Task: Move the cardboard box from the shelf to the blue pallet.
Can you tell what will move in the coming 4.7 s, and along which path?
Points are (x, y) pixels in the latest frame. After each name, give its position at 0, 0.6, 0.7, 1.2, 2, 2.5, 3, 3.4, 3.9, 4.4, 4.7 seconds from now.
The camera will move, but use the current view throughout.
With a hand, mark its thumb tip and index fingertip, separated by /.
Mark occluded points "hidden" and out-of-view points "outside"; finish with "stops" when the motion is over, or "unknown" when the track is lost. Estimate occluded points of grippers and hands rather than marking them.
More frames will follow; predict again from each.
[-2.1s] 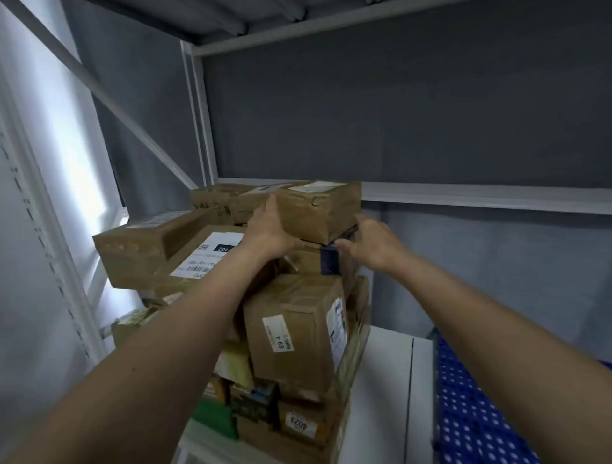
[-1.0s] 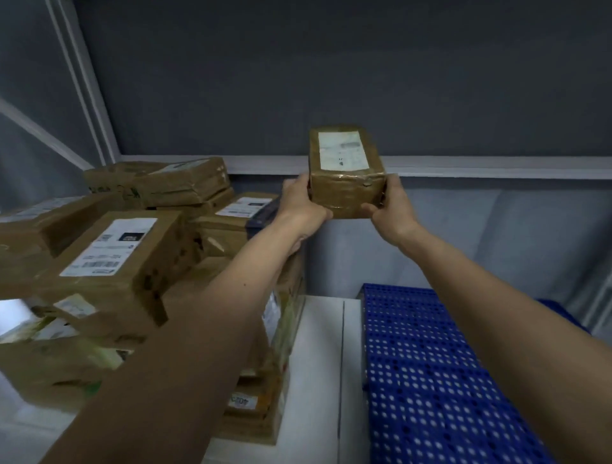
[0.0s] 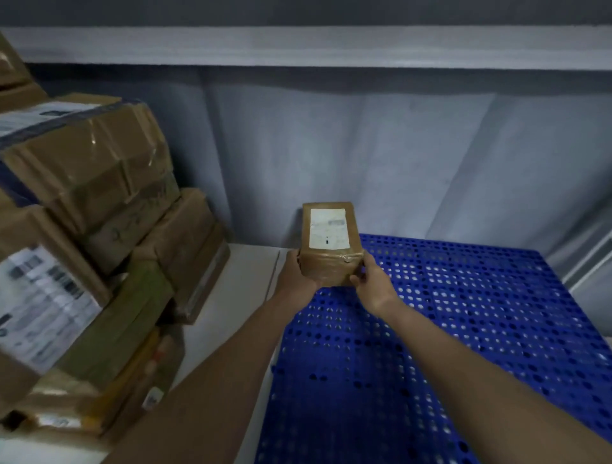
cube cardboard box with 69-4 sticker: (40, 301) (40, 301) (40, 301) (40, 301) (40, 301) (25, 289) (32, 299) (63, 306) (296, 335) (491, 329) (541, 320)
left hand: (329, 275)/(315, 253) (320, 277)/(307, 249) (320, 277)/(308, 249) (298, 292)/(295, 279) (139, 324)/(148, 286) outside outside outside (219, 395)/(195, 365) (456, 368)/(448, 336) (514, 349)/(512, 334)
right hand: (357, 277)/(352, 251) (353, 279)/(355, 244) (352, 279)/(354, 246) (343, 283)/(350, 270) (184, 300)/(197, 274) outside/(16, 283) outside/(11, 277) outside/(35, 303) (258, 410)/(326, 350) (508, 383)/(529, 339) (553, 363)/(569, 329)

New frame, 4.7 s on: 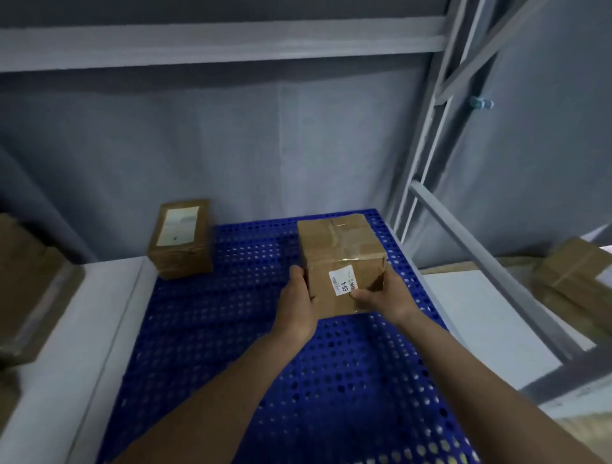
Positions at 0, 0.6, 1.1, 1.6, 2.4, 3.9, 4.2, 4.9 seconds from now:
cube cardboard box with 69-4 sticker: (341, 264) (365, 217) (366, 213) (360, 201) stops
left hand: (316, 293)/(312, 281) (348, 236)/(343, 227) (349, 234)/(344, 224) (279, 257)/(276, 241) outside outside outside outside
right hand: (348, 296)/(363, 266) (377, 235)/(391, 224) (381, 235)/(391, 220) (323, 264)/(318, 236) (50, 313)/(21, 263) outside outside outside

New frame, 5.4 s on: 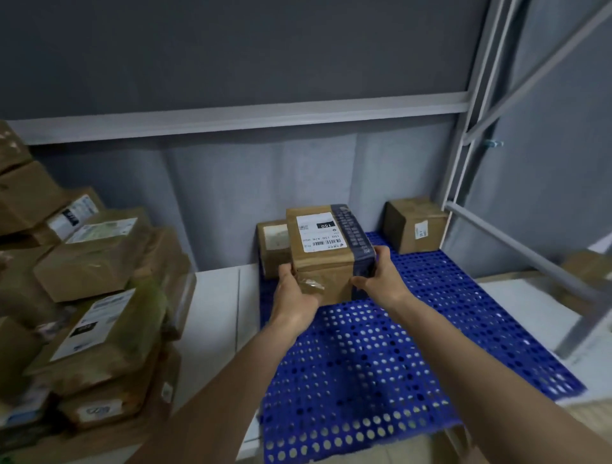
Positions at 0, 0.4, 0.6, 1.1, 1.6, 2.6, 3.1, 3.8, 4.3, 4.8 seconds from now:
cardboard box with blue tape: (329, 252) (423, 258) (443, 257) (449, 255) stops
left hand: (322, 293)/(303, 264) (421, 291)/(408, 275) (444, 289)/(431, 273) (449, 286)/(438, 270) (450, 288)/(438, 270) (295, 296)/(290, 274) (85, 381)/(84, 337) outside outside outside
right hand: (353, 278)/(363, 252) (450, 283)/(457, 261) (474, 283)/(476, 260) (481, 277)/(480, 255) (481, 279)/(483, 258) (336, 292)/(320, 254) (180, 334)/(150, 289) outside outside outside

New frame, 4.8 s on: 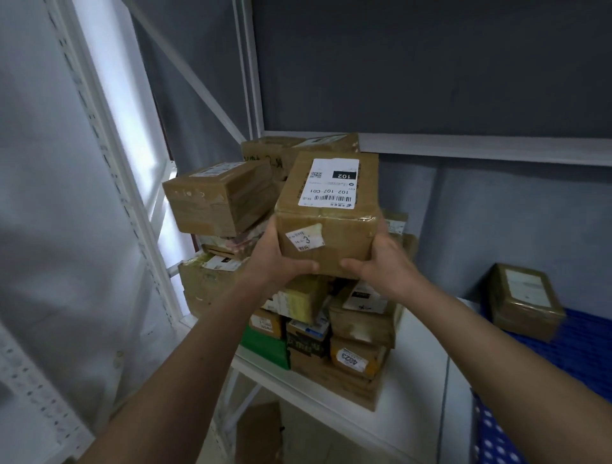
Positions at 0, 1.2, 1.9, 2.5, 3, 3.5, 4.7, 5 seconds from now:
cardboard box with 102 label: (328, 212) outside outside outside outside outside outside outside
left hand: (320, 270)/(297, 217) outside outside outside outside outside outside (576, 392)/(567, 382)
right hand: (339, 261)/(362, 201) outside outside outside outside outside outside outside

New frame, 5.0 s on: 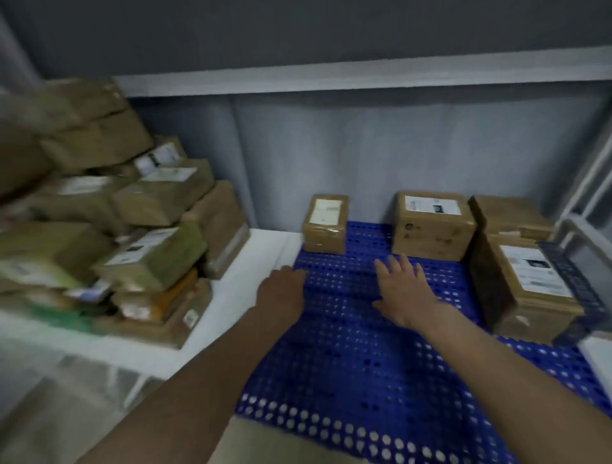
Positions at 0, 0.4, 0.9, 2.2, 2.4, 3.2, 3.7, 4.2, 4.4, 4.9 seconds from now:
large cardboard box with red-and-white label: (19, 158) (19, 158) (19, 158) (33, 173) (25, 170) (101, 180) (195, 205) (279, 273) (339, 309) (522, 414)
left hand: (298, 288)/(302, 282) (149, 336)/(160, 314) outside outside outside outside (84, 268)/(100, 202) (225, 336)/(221, 256) (291, 378)/(282, 273) (498, 433)/(453, 375)
right hand: (372, 298)/(378, 254) (256, 321)/(264, 275) (91, 307)/(99, 253) outside outside outside/(15, 170) (60, 249)/(151, 206) (235, 267)/(292, 271) (369, 305)/(380, 315) (599, 424)/(597, 417)

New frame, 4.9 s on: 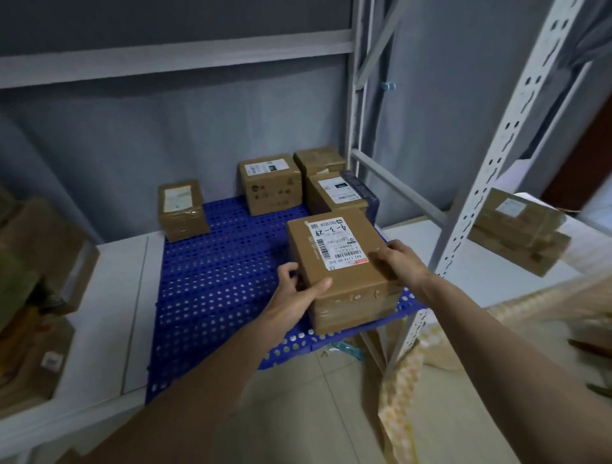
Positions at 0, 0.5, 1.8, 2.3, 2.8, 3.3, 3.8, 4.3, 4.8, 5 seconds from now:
large cardboard box with red-and-white label: (344, 268) (376, 269) (392, 248) stops
yellow-taped box with 220 label: outside outside outside outside outside outside outside outside outside (76, 231)
left hand: (330, 280)/(303, 266) (392, 280)/(347, 245) (240, 266)/(233, 240) (46, 322)/(35, 305) outside outside outside outside outside outside
right hand: (373, 251)/(374, 250) (414, 239)/(412, 240) (289, 248)/(270, 218) (128, 276)/(93, 243) outside outside outside outside outside (25, 257)/(73, 200)

